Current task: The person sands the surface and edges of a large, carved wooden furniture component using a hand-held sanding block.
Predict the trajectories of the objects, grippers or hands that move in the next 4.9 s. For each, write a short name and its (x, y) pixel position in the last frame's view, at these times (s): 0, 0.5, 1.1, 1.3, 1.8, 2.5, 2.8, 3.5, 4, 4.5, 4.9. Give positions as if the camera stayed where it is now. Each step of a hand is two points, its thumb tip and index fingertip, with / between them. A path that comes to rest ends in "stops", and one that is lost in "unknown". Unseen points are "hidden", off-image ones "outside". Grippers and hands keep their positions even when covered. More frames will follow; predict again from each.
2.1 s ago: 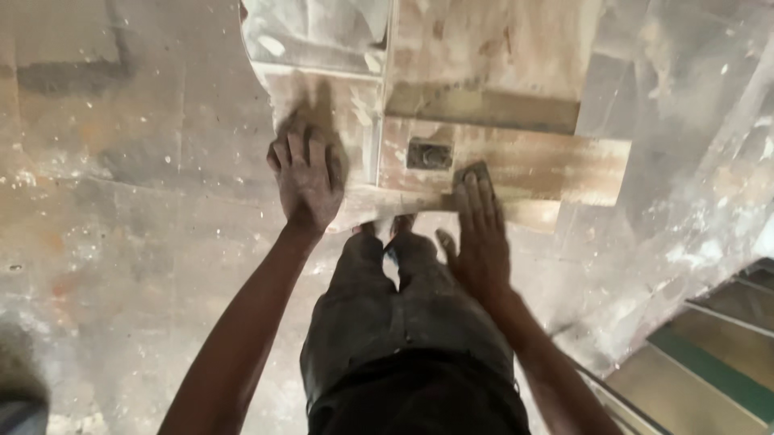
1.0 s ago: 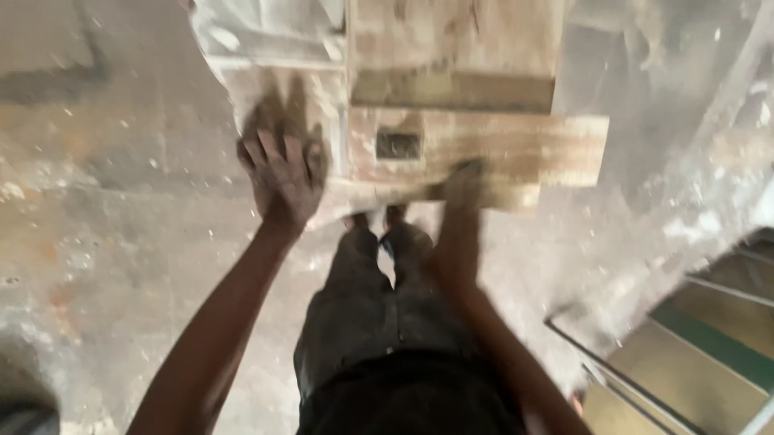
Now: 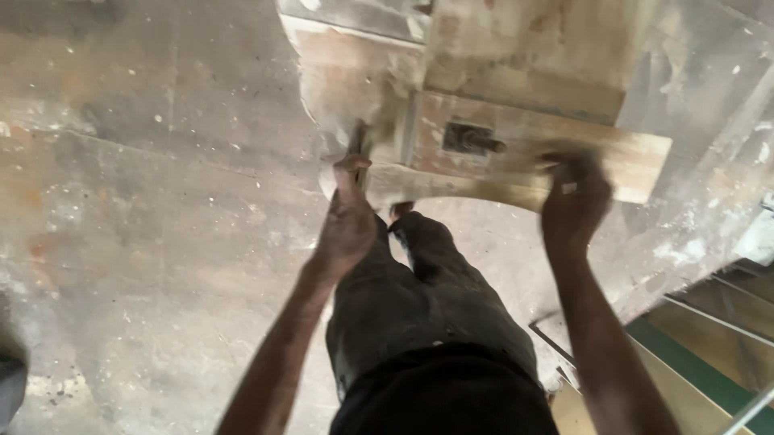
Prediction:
dark sanding block: (359, 145) (401, 131) (406, 100) (401, 113) (396, 140) (427, 67) (404, 153) (406, 97) (402, 161) (429, 92) (430, 49)
crumpled dusty rag: (571, 172) (509, 74) (504, 81) (503, 74) (504, 73) (514, 70) (514, 77) hidden hidden (514, 76) (514, 76)
left hand: (372, 210)/(397, 150) (400, 175)/(419, 131) (416, 132)/(414, 78) (414, 147)/(413, 96) (409, 148)/(413, 92) (421, 125)/(435, 63) (406, 195)/(413, 134) (405, 169)/(410, 111) (406, 176)/(411, 126) (451, 156)/(447, 100) (465, 114)/(450, 52)
right hand: (552, 165)/(542, 156) (507, 76)/(509, 51) (496, 72)/(507, 54) (497, 66)/(509, 54) (501, 65)/(512, 59) (519, 88)/(513, 69) (521, 90)/(516, 67) (523, 82)/(517, 63) (504, 72)/(526, 44) (523, 95)/(514, 56) (521, 88)/(518, 56)

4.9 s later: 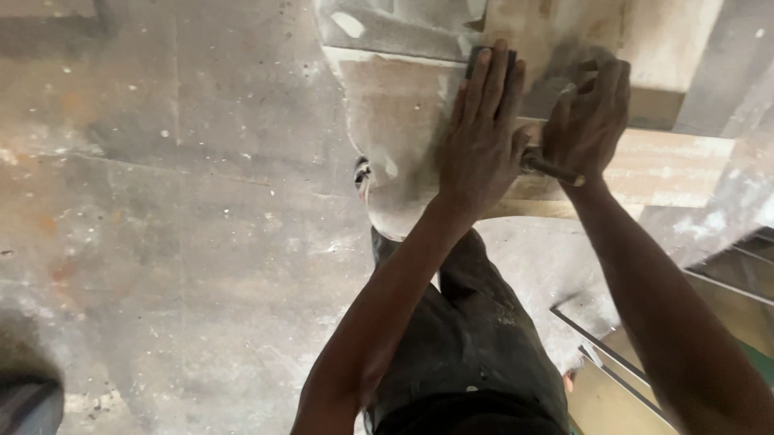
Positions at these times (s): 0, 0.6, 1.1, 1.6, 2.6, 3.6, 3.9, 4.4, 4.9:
dark sanding block: (491, 65) (405, 177) (435, 38) (451, 79) (454, 82) (449, 67) (443, 113) (447, 109) (451, 75)
crumpled dusty rag: (578, 85) (580, 72) (560, 91) (561, 90) (575, 90) (572, 92) (567, 94) (564, 94) (559, 95)
left hand: (529, 133)/(516, 69) (423, 234)/(419, 183) (479, 111)/(450, 47) (487, 144)/(472, 92) (479, 138)/(469, 94) (472, 117)/(467, 68) (433, 140)/(468, 102) (423, 143)/(473, 111) (420, 111)/(472, 73)
right hand: (585, 97)/(584, 64) (571, 96)/(590, 61) (550, 92)/(564, 57) (547, 97)/(568, 54) (571, 96)/(580, 52) (560, 94)/(577, 56) (564, 87)/(576, 48) (558, 89)/(577, 48) (561, 90)/(573, 54)

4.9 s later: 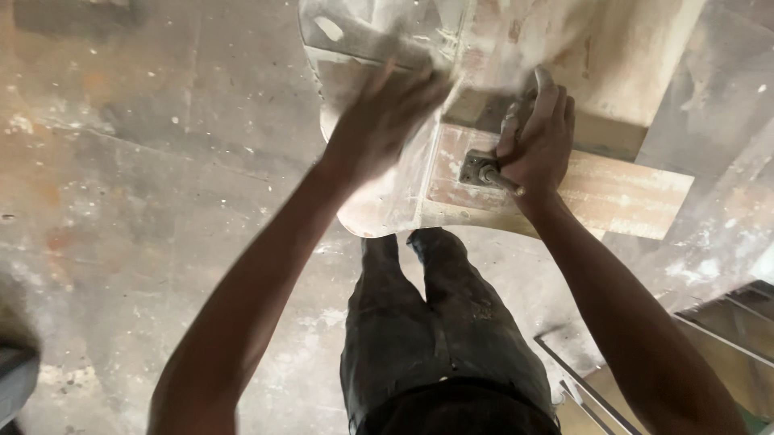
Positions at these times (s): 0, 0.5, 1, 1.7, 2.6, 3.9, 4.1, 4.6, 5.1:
dark sanding block: (426, 82) (432, 59) (429, 25) (396, 194) (396, 212) (412, 213) (357, 161) (342, 47) (316, 38)
crumpled dusty rag: (522, 111) (523, 105) (524, 107) (524, 110) (528, 109) (527, 114) (531, 103) (525, 111) (441, 42)
left hand: (396, 113)/(445, 83) (420, 100)/(461, 73) (447, 70)/(452, 23) (393, 233)/(415, 192) (426, 279)/(414, 205) (401, 243)/(409, 207) (342, 221)/(371, 176) (405, 112)/(363, 45) (373, 88)/(333, 32)
right hand: (522, 106)/(539, 76) (521, 98)/(545, 66) (515, 104)/(540, 70) (519, 104)/(537, 74) (518, 103)/(549, 67) (528, 112)/(544, 76) (521, 118)/(544, 76) (515, 107)/(535, 74) (436, 44)/outside

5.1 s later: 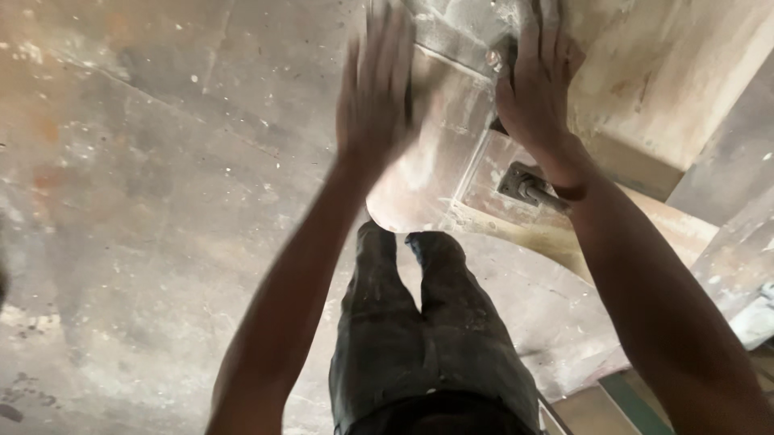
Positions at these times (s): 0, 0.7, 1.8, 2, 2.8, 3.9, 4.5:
dark sanding block: (389, 24) hidden (388, 72) (376, 190) (403, 72) (468, 231) (398, 217)
crumpled dusty rag: (510, 54) (519, 33) stops
left hand: (434, 87)/(408, 22) (433, 28)/outside (416, 150)/(427, 94) (417, 241)/(388, 182) (447, 121)/(421, 62) (442, 261)/(460, 224) (397, 258)/(428, 229)
right hand: (504, 55)/outside (515, 39)/outside (518, 39)/outside (516, 43)/outside (517, 44)/outside (517, 45)/outside (522, 52)/outside

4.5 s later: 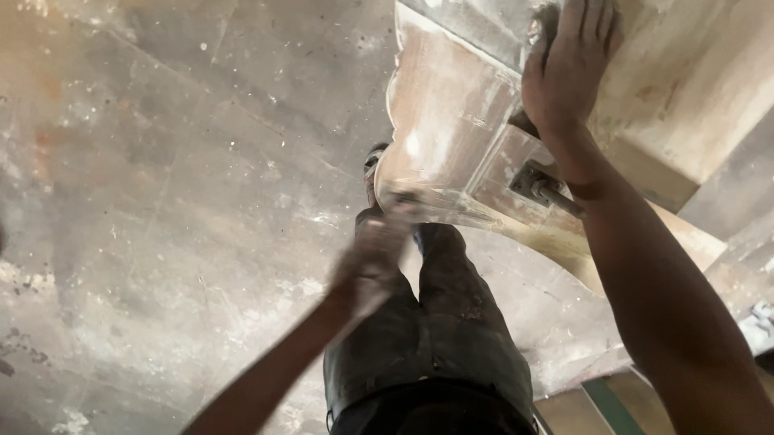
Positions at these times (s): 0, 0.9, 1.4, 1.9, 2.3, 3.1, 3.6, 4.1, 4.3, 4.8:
dark sanding block: (403, 207) hidden hidden (453, 77) (435, 180) outside (417, 50) (418, 143) (419, 97) outside
crumpled dusty rag: (544, 27) (548, 22) (547, 24) (557, 6) (548, 25) (546, 16) (547, 14) (544, 16) (544, 27) (540, 25)
left hand: (399, 248)/(433, 221) (484, 47)/outside (512, 30)/outside (473, 133)/(468, 64) (435, 201)/(456, 158) (458, 28)/outside (441, 99)/(443, 43) (417, 163)/(438, 122) (438, 19)/outside (453, 38)/outside
right hand: (543, 42)/outside (542, 23)/outside (547, 22)/outside (551, 19)/outside (547, 26)/outside (548, 36)/outside (546, 26)/outside (543, 29)/outside stops

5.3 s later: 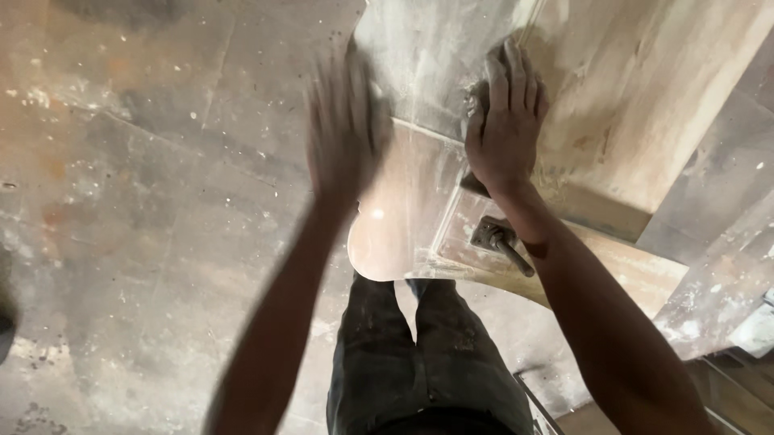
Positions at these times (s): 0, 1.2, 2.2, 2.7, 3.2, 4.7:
dark sanding block: (351, 73) (354, 94) (370, 132) (368, 55) (374, 206) (486, 163)
crumpled dusty rag: (483, 94) (477, 89) (483, 93) (487, 101) hidden (562, 75)
left hand: (388, 113)/(358, 65) (383, 168)/(370, 125) (379, 173)/(384, 141) (375, 68)/(366, 15) (376, 246)/(409, 210) (535, 90)/(564, 102)
right hand: (484, 106)/(495, 58) (476, 101)/(488, 66) (484, 100)/(497, 50) (486, 107)/(495, 58) (538, 159)/(541, 122) (444, 111)/(478, 150)

